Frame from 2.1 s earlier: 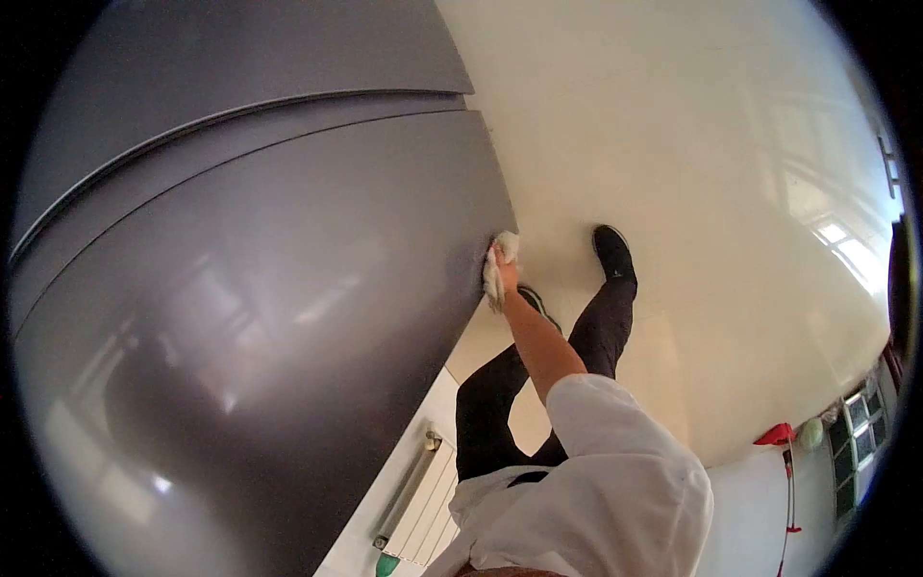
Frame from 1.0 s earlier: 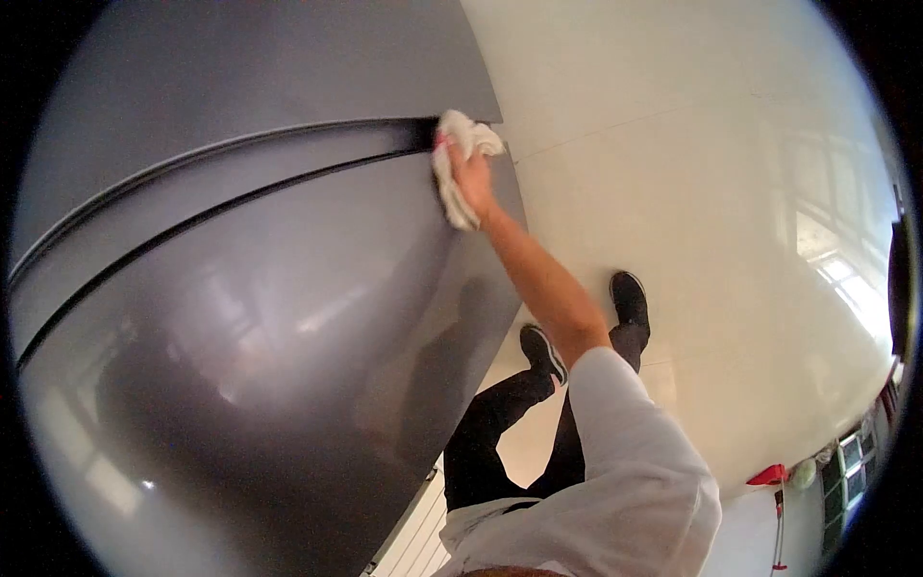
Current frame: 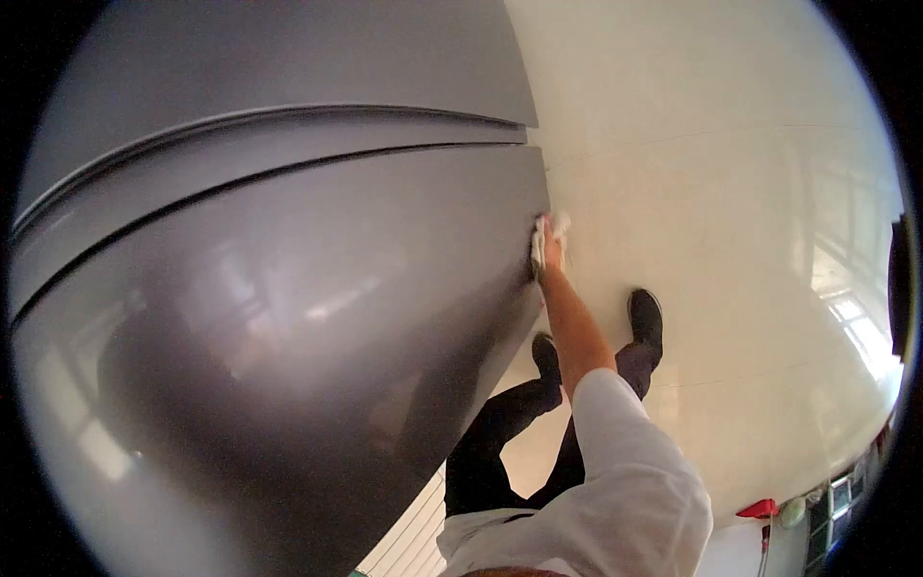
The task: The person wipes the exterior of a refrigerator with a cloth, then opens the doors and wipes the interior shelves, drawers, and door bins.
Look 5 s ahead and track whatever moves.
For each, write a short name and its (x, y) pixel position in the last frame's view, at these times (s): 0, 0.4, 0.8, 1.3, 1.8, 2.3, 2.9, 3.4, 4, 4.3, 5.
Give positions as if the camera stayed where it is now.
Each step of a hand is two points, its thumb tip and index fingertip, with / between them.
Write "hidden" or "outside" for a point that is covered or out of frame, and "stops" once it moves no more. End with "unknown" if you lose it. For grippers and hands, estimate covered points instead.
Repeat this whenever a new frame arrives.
beige cleaning cloth: (545, 242) (249, 278) (251, 561) outside hidden hidden hidden hidden hidden hidden hidden
left hand: outside/(203, 575) outside unknown
right hand: (548, 217)/(542, 224) (213, 319)/(268, 185) outside/(276, 565) outside unknown

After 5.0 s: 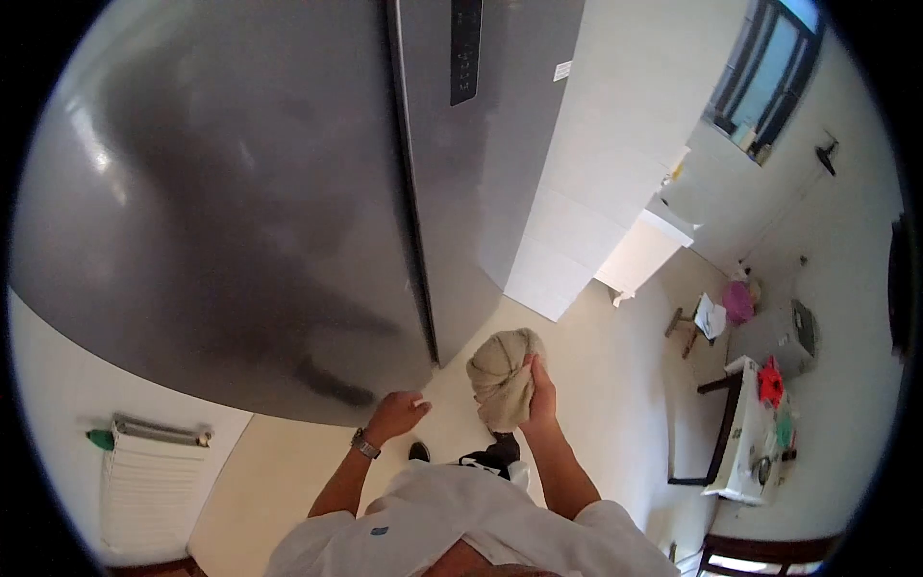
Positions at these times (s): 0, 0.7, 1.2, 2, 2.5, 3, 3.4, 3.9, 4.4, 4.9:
beige cleaning cloth: (502, 378) (498, 321) (488, 299) (392, 226) (402, 251) (410, 259) (399, 241) (404, 256) (408, 261) (444, 319)
plain gray refrigerator door: (267, 216) (267, 216) (267, 216) (267, 216) (267, 216) (267, 216) (267, 216) (267, 216) (267, 216) (313, 289)
left hand: (426, 406)/(414, 409) (446, 363)/(433, 371) (437, 343)/(419, 331) (453, 423)/(438, 433) (459, 430)/(448, 437) (470, 430)/(456, 439) (472, 428)/(459, 438) (475, 430)/(471, 439) (478, 421)/(470, 429) (436, 384)/(411, 391)
right hand: (539, 353)/(518, 342) (512, 283)/(492, 288) (508, 265)/(486, 267) (393, 244)/(383, 226) (400, 253)/(390, 242) (410, 260)/(397, 255) (397, 249)/(387, 233) (401, 260)/(388, 250) (402, 252)/(389, 252) (451, 334)/(436, 325)

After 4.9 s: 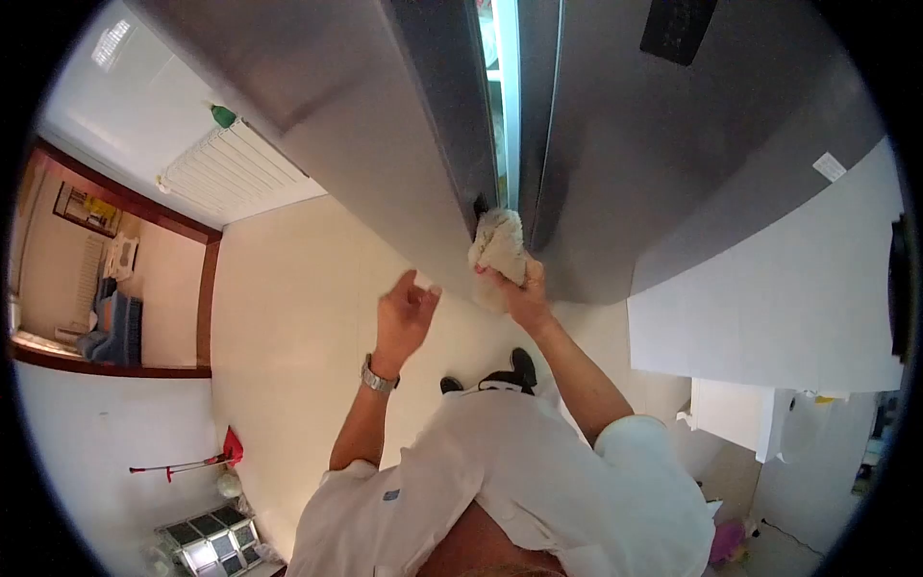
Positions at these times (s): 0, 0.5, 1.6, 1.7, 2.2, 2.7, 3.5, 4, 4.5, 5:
beige cleaning cloth: (498, 251) (542, 233) (423, 202) (434, 215) (162, 52) hidden (446, 265) (410, 257) (348, 321) (143, 188)
plain gray refrigerator door: (361, 123) (376, 128) (297, 135) (303, 132) (293, 178) (306, 143) (254, 129) (227, 178) (200, 233) (157, 216)
left hand: (435, 288)/(418, 271) (439, 239)/(399, 212) (421, 288)/(379, 260) (421, 287)/(378, 260) (410, 286)/(371, 272) (409, 286)/(365, 267) (375, 248)/(277, 218) (343, 266)/(266, 248) (284, 336)/(208, 329) (272, 312)/(196, 332)
right hand: (488, 267)/(488, 248) (568, 237)/(543, 228) (396, 274)/(386, 238) (403, 282)/(394, 249) (175, 165)/(117, 68) unknown

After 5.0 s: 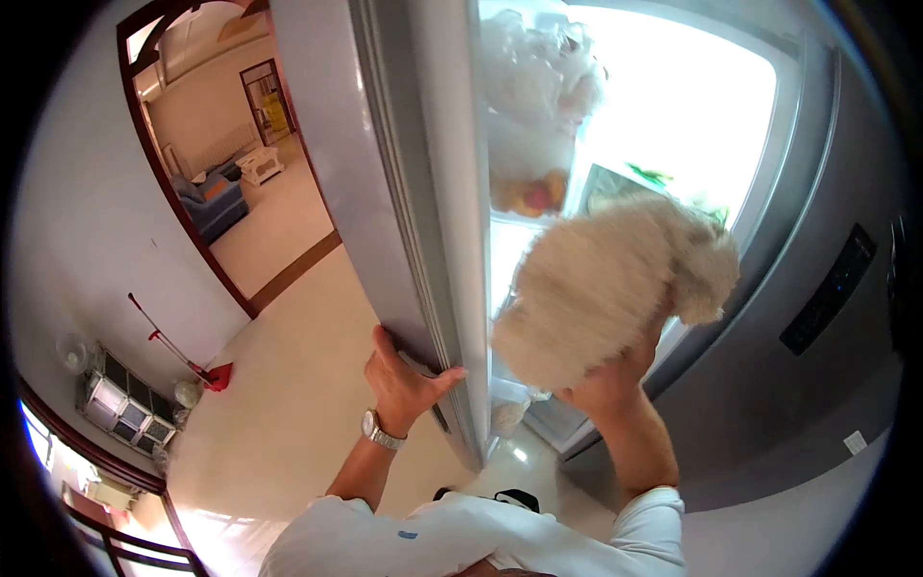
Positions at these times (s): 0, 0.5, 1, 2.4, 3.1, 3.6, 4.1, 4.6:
beige cleaning cloth: (603, 288) (445, 194) (469, 58) (565, 25) (541, 141) (563, 140) (549, 195) (532, 194)
plain gray refrigerator door: (433, 224) (400, 224) (423, 227) (434, 227) (423, 225) (426, 221) (421, 223) (417, 229)
left hand: (462, 365)/(384, 323) (426, 342)/(354, 305) (399, 326)/(340, 282) (393, 320)/(343, 273) (392, 319)/(343, 269) stops
right hand: (524, 328)/(552, 273) (357, 26)/outside outside outside (487, 161)/(540, 124) (534, 138)/(566, 105) (567, 133)/(554, 135) (478, 181)/(504, 144)

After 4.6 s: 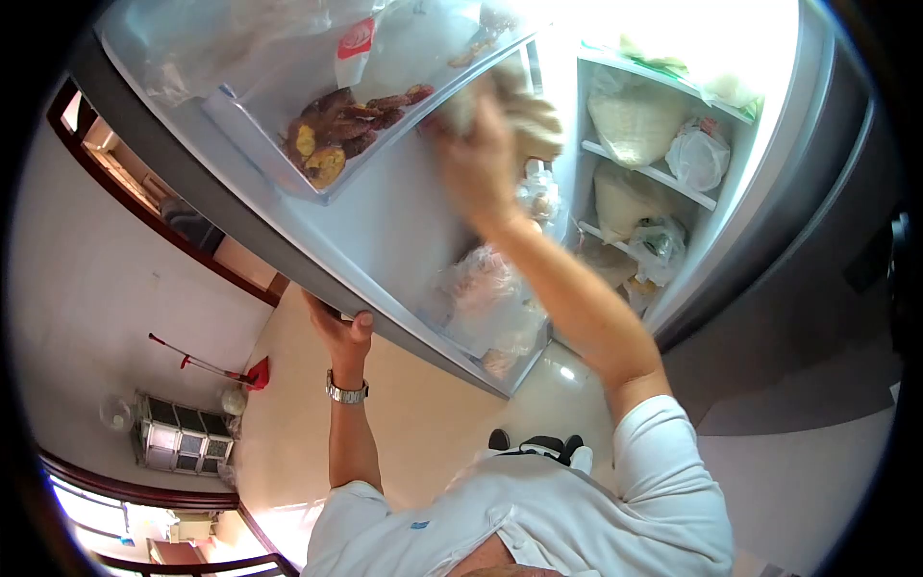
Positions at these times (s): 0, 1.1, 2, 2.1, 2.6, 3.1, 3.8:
beige cleaning cloth: (512, 118) (532, 51) (585, 38) (564, 5) (542, 21) outside outside
plain gray refrigerator door: (382, 195) (375, 169) (372, 156) (361, 157) (362, 164) (398, 154) (392, 143)
left hand: (370, 314)/(309, 265) (348, 315)/(308, 274) (324, 274)/(297, 251) (317, 272)/(294, 256) (305, 279)/(295, 268) (319, 263)/(308, 248) (316, 261)/(312, 237)
right hand: (438, 119)/(458, 64) outside outside outside (539, 41)/(538, 1) outside unknown

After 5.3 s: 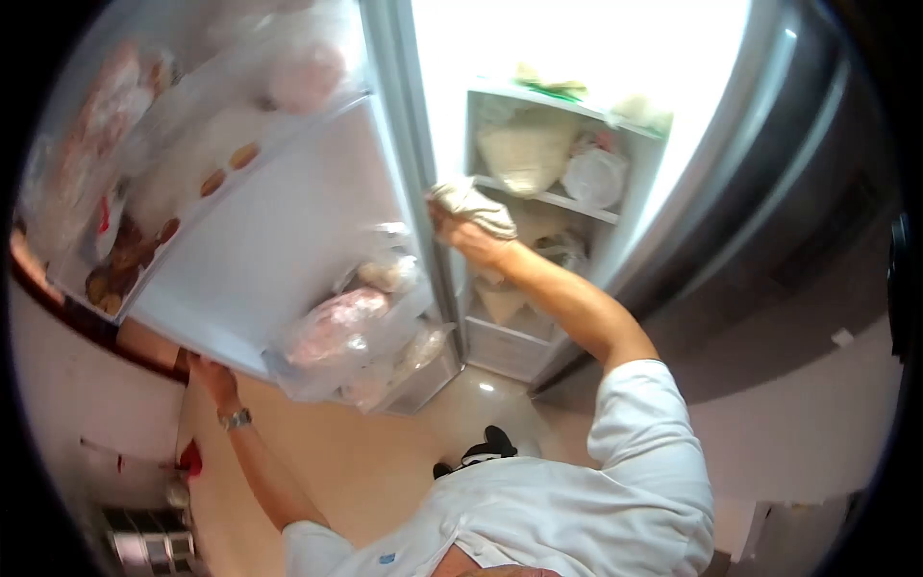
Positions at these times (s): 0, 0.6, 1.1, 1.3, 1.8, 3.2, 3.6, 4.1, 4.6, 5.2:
beige cleaning cloth: (473, 211) (741, 43) (730, 148) (653, 246) (592, 322) (562, 349) (554, 360) (537, 375) (526, 387) (512, 377)
plain gray refrigerator door: (252, 224) (283, 195) (289, 192) (289, 187) (284, 221) (407, 338) stops
left hand: (201, 346)/(194, 334) (210, 344)/(202, 319) (208, 344)/(207, 317) (207, 344)/(209, 314) (206, 335)/(209, 316) (448, 534)/(455, 540) (528, 528)/(535, 536) (559, 516)/(557, 521) stops

